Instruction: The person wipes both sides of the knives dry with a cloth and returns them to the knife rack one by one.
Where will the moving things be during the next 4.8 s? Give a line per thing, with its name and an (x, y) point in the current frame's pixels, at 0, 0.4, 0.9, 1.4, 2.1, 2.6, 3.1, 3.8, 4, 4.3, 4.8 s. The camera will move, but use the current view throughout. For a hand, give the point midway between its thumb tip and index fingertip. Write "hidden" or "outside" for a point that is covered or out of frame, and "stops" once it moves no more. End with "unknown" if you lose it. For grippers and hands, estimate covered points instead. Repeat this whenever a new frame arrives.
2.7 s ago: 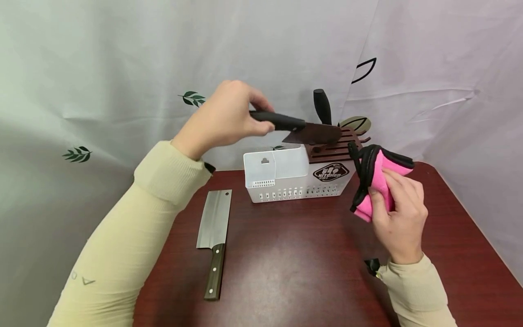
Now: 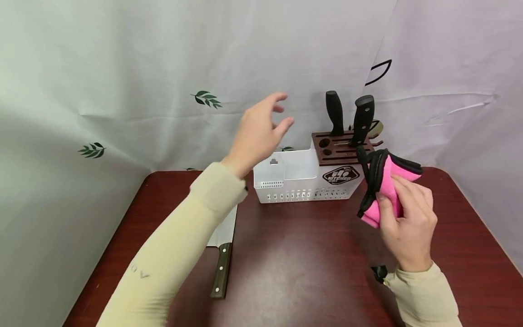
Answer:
wooden-handled cleaver: (224, 233) (224, 233) (224, 233) (221, 230) (220, 230) (219, 228) (217, 225) (215, 209) (222, 206) (234, 204) (272, 219)
pink cloth with black trim: hidden (386, 182) (380, 184) (377, 184) (377, 185) (378, 185) (379, 184) (377, 186) (375, 187) (372, 187) (355, 191)
left hand: (288, 106) (234, 172) (215, 243) (218, 269) (220, 268) (218, 267) (214, 264) (210, 252) (213, 253) (221, 258) (243, 270)

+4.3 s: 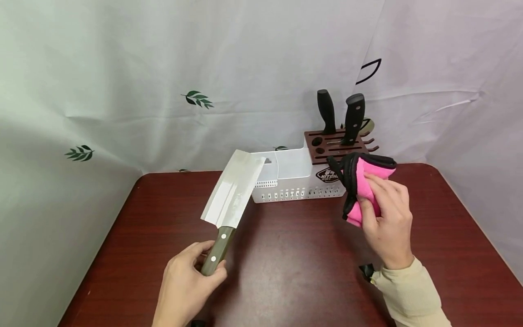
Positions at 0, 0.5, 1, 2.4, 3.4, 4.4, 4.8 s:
wooden-handled cleaver: (227, 205) (266, 219) (278, 234) (289, 252) (280, 229) (275, 223) (313, 205)
pink cloth with black trim: (364, 184) (348, 189) (322, 205) (294, 230) (319, 206) (297, 231) (292, 234)
left hand: (216, 260) (238, 271) (250, 280) (259, 282) (252, 275) (247, 282) (253, 285)
right hand: (361, 186) (346, 196) (323, 213) (284, 243) (314, 213) (289, 245) (284, 249)

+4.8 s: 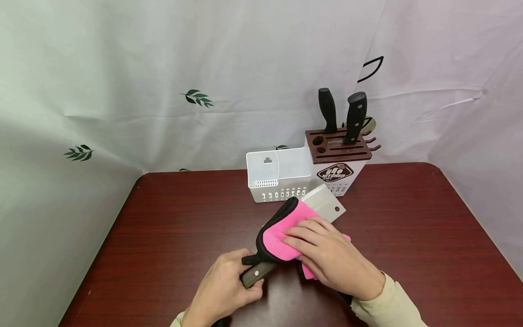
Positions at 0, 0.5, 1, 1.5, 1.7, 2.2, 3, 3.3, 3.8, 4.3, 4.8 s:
wooden-handled cleaver: (315, 205) (291, 251) (290, 242) (288, 236) (286, 235) (278, 227) (271, 219) (270, 220) (276, 230) (283, 235) (287, 236)
pink cloth with black trim: (293, 234) (295, 227) (313, 212) (324, 202) (327, 201) (323, 206) (301, 229) (301, 229) (324, 202) (329, 198) (326, 199)
left hand: (254, 286) (261, 279) (261, 282) (257, 279) (255, 278) (250, 272) (250, 268) (250, 270) (251, 260) stops
right hand: (285, 249) (288, 240) (306, 221) (321, 210) (323, 209) (321, 214) (298, 242) (299, 243) (325, 219) (329, 209) (326, 212)

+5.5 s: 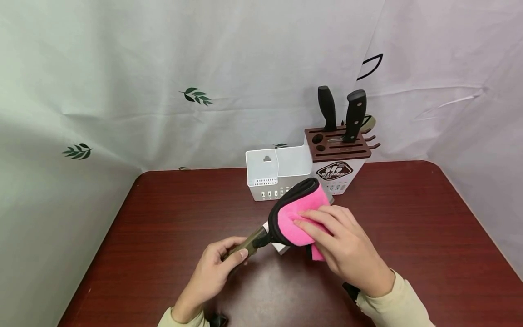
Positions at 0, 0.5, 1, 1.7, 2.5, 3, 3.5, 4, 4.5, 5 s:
wooden-handled cleaver: (276, 240) (317, 202) (318, 203) (287, 239) (282, 227) (274, 217) (274, 215) (317, 199) (287, 247) (290, 234)
pink cloth with black trim: (303, 216) (289, 231) (288, 233) (311, 207) (321, 202) (305, 221) (297, 229) (297, 228) (300, 218) (319, 199)
right hand: (299, 230) (285, 244) (282, 249) (302, 216) (318, 212) (303, 233) (292, 243) (290, 243) (294, 230) (316, 208)

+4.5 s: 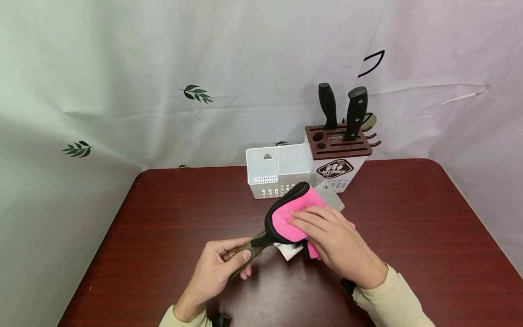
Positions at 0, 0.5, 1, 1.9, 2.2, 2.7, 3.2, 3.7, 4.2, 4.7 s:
wooden-handled cleaver: (287, 245) (290, 233) (288, 228) (272, 214) (273, 214) (283, 243) (288, 241) (289, 234) (277, 233) (260, 197)
pink cloth with black trim: (301, 216) (320, 197) (330, 193) (309, 214) (303, 222) (297, 225) (307, 213) (327, 203) (354, 205) (392, 201)
left hand: (249, 251) (248, 251) (243, 248) (237, 242) (239, 243) (249, 249) (251, 253) (246, 252) (229, 243) (196, 208)
right hand: (294, 228) (316, 206) (327, 200) (304, 224) (298, 233) (291, 237) (303, 223) (325, 210) (353, 216) (394, 207)

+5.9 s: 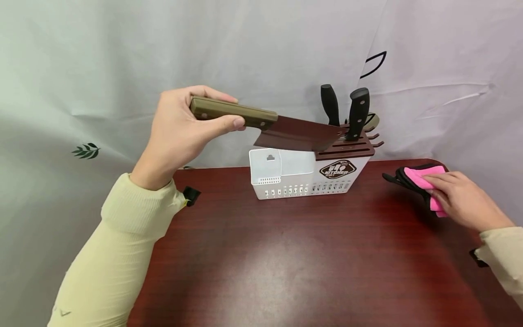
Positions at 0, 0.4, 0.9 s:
wooden-handled cleaver: (284, 130) (290, 130) (306, 117)
pink cloth with black trim: (424, 183) (423, 184) (407, 184)
left hand: (235, 112) (247, 108) (277, 76)
right hand: (432, 185) (429, 187) (413, 189)

